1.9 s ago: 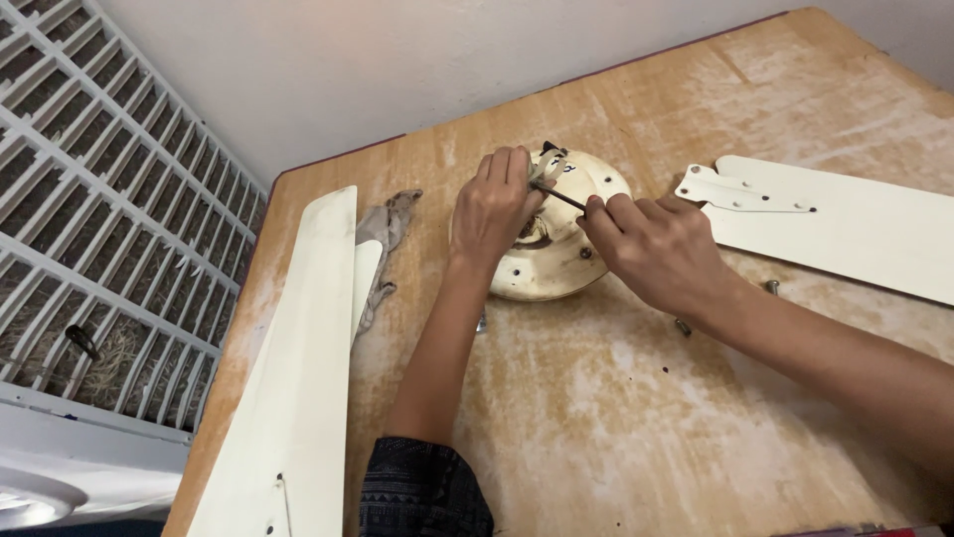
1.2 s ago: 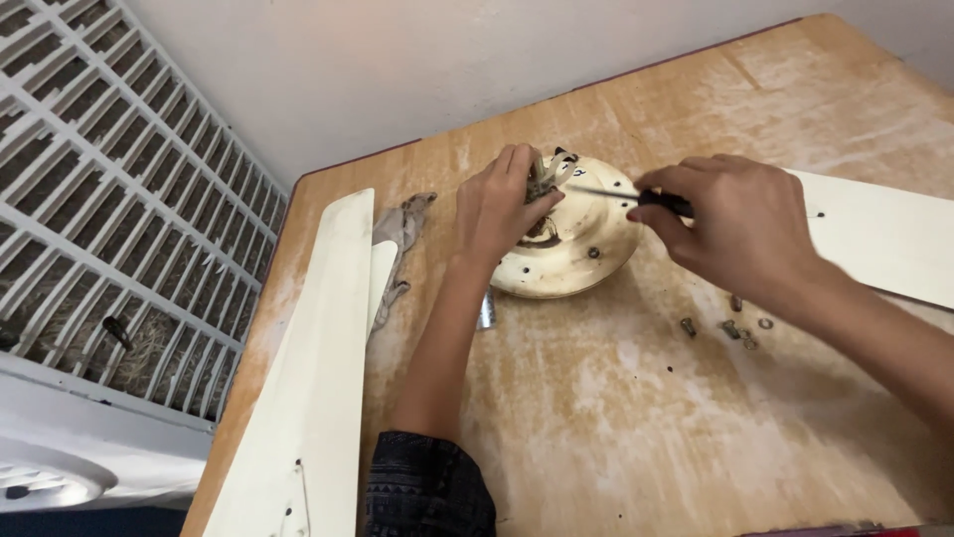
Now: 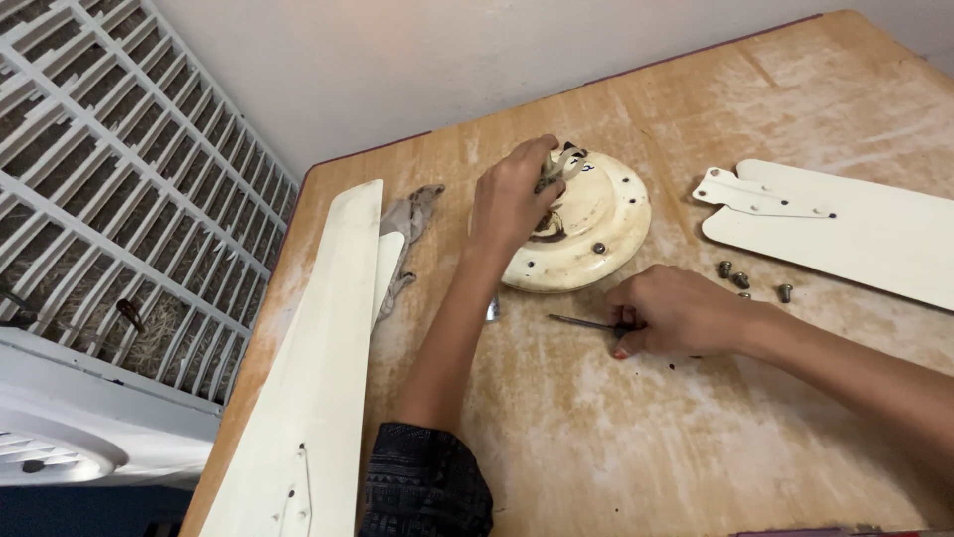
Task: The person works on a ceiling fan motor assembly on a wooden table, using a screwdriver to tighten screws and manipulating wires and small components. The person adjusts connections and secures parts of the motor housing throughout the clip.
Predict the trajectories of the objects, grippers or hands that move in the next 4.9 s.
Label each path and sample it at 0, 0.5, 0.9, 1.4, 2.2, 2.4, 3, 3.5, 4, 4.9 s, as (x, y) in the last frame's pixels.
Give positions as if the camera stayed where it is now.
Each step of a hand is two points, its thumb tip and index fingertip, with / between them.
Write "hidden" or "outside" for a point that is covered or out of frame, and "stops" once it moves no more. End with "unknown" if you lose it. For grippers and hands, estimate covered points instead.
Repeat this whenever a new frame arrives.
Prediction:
silver cylindrical capacitor: (492, 306) (492, 306) (492, 306) (492, 306) (492, 306) (492, 306) (445, 272) (461, 270) (462, 290) (485, 312)
left hand: (560, 186)/(551, 140) (537, 194)/(555, 129) (567, 203)/(557, 135) (571, 180)/(546, 163) (498, 244)/(484, 209) (497, 246)/(486, 228) (499, 214)/(487, 188) (526, 200)/(535, 157) (525, 201)/(538, 181) (511, 181)/(517, 149)
right hand: (619, 358)/(633, 337) (595, 315)/(612, 294) (607, 277)/(614, 252) (606, 281)/(609, 251) (604, 291)/(611, 259) (602, 289)/(610, 259) (600, 293)/(574, 252) (641, 269)/(617, 243) (658, 243)/(637, 215) (584, 296)/(603, 273)

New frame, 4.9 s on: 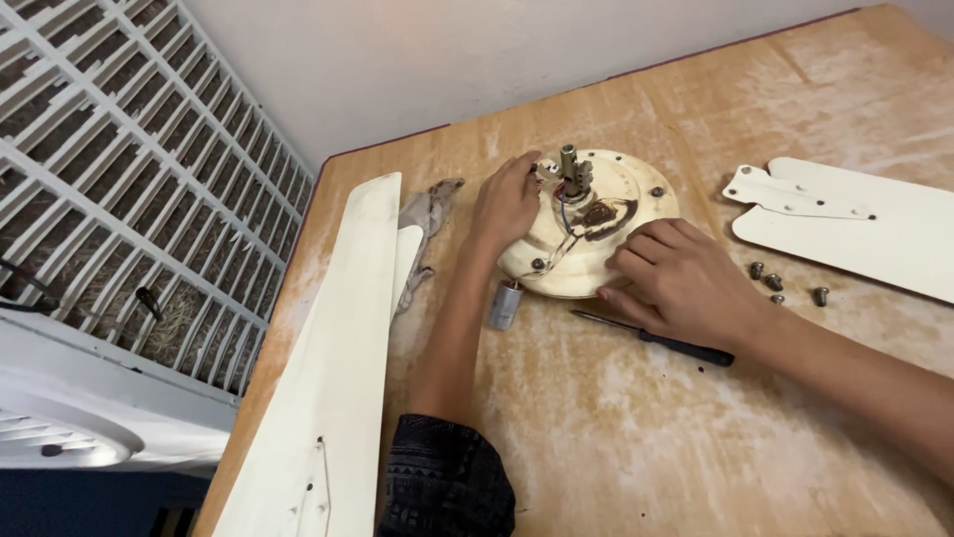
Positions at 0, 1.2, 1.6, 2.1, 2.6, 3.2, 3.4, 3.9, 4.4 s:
piece of black electrical tape: hidden (642, 210) (645, 212) (653, 208) (657, 192) (643, 217) (659, 221) (633, 244) hidden
left hand: (530, 178)/(537, 145) (630, 207)/(649, 170) (626, 205)/(650, 165) (637, 224)/(643, 184) (654, 208)/(662, 180) (634, 211)/(643, 207) (589, 197)/(596, 188) (543, 200)/(524, 188) (541, 201)/(544, 189)
right hand: (607, 296)/(626, 272) (650, 217)/(652, 213) (672, 193)/(653, 201) (661, 220)/(653, 198) (670, 207)/(669, 194) (664, 216)/(664, 216) (677, 212)/(682, 208) (653, 244)/(645, 226) (604, 208)/(585, 193)

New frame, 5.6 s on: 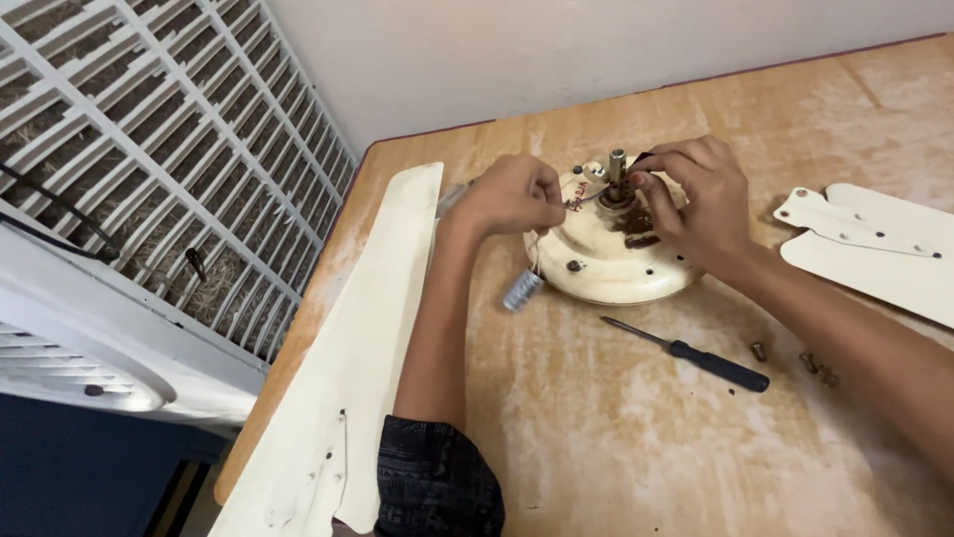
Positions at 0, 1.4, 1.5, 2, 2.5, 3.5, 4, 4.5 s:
silver cylindrical capacitor: (522, 291) (533, 253) (533, 254) (539, 261) (569, 291) (576, 291) (573, 285) (563, 271)
left hand: (553, 219)/(550, 214) (598, 189)/(605, 173) (595, 191)/(605, 175) (601, 194)/(607, 180) (620, 214)/(619, 193) (617, 207)/(617, 195) (632, 219)/(621, 181) (629, 203)/(628, 189)
right hand: (641, 175)/(642, 169) (616, 194)/(608, 188) (615, 194)/(609, 191) (620, 192)/(614, 187) (634, 194)/(635, 194) (629, 197)/(625, 194) (640, 187)/(634, 194) (656, 173)/(644, 186)

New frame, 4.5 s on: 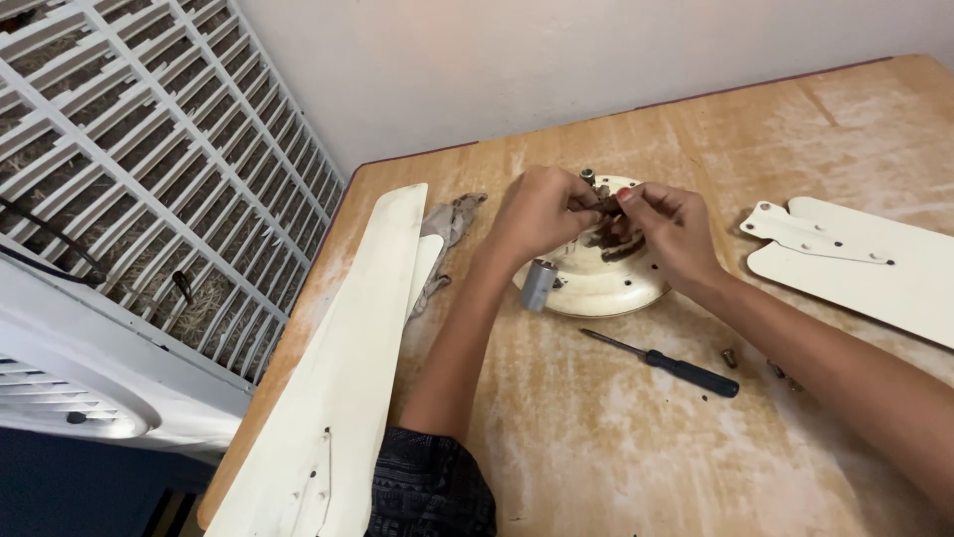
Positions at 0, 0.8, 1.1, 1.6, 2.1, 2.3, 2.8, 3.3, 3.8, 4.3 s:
silver cylindrical capacitor: (537, 286) (533, 272) (532, 272) (529, 267) (529, 267) (531, 265) (531, 265) (532, 271) (527, 267) (536, 271)
piece of black electrical tape: (610, 204) (602, 194) (601, 195) (620, 181) (612, 187) (613, 188) (611, 193) (607, 199) (606, 203) (611, 193)
left hand: (597, 221)/(596, 208) (595, 214)/(592, 198) (595, 212)/(591, 195) (602, 208)/(595, 198) (600, 207)/(597, 194) stops
right hand: (622, 193)/(612, 205) (614, 199)/(618, 202) (610, 212)/(606, 207) (621, 193)/(626, 201) (610, 204)/(609, 208) (612, 205)/(610, 205) (611, 205)/(610, 189) (616, 202)/(610, 206) (619, 204)/(611, 202) (623, 196)/(612, 199)

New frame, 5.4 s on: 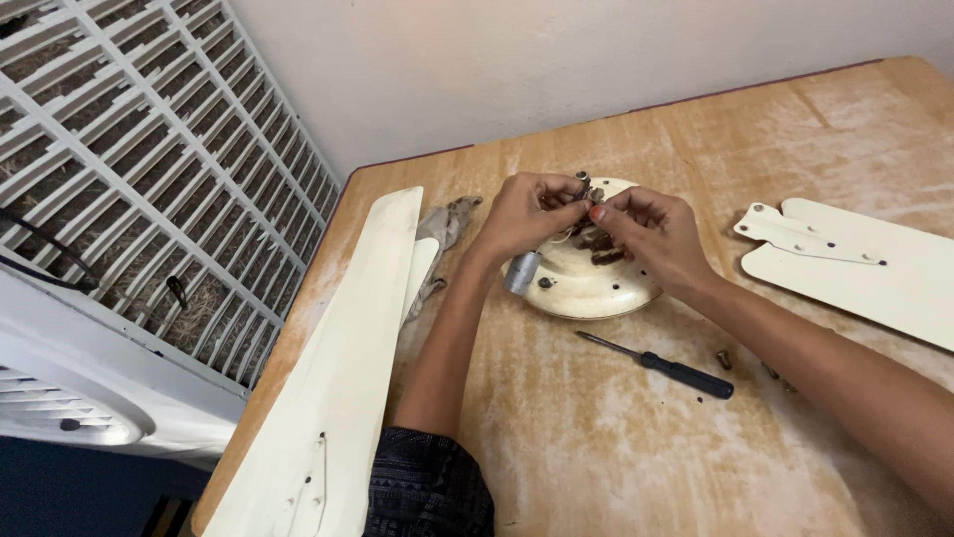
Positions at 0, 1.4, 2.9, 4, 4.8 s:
piece of black electrical tape: (592, 201) (598, 198) (597, 196) (613, 206) (608, 197)
left hand: (582, 208)/(589, 196) (595, 210)/(597, 195) (598, 223)/(607, 180) (597, 218)/(596, 202) (595, 216)/(595, 197)
right hand: (602, 215)/(601, 220) (611, 205)/(601, 204) (609, 205)/(603, 203) (634, 192)/(615, 194) (622, 202)/(617, 207)

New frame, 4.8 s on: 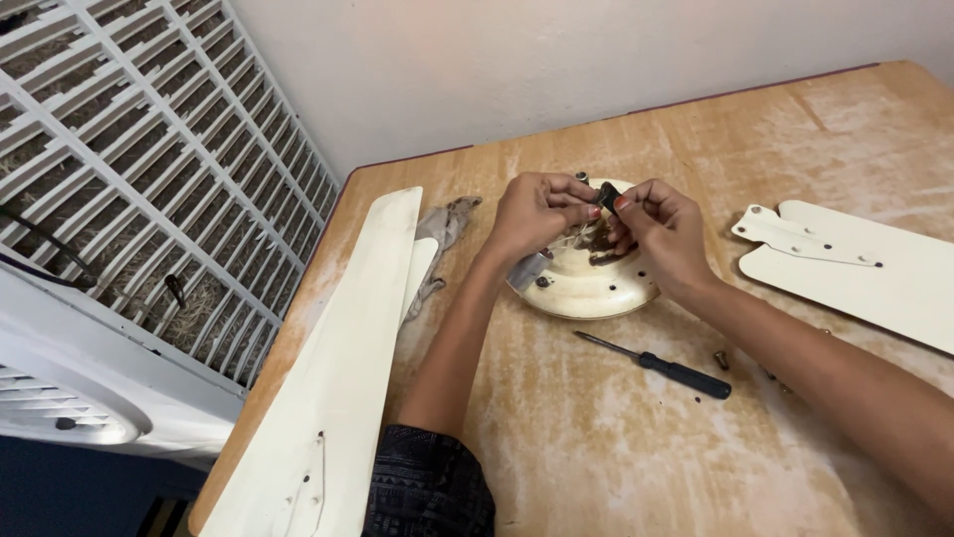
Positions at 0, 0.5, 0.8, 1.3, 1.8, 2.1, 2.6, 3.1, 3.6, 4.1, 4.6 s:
left hand: (595, 216)/(595, 197) (596, 222)/(598, 196) (598, 221)/(602, 192) (601, 222)/(606, 179) (601, 221)/(600, 192) (602, 220)/(598, 190) (600, 215)/(595, 199) (596, 218)/(593, 201) (598, 220)/(597, 199) stops

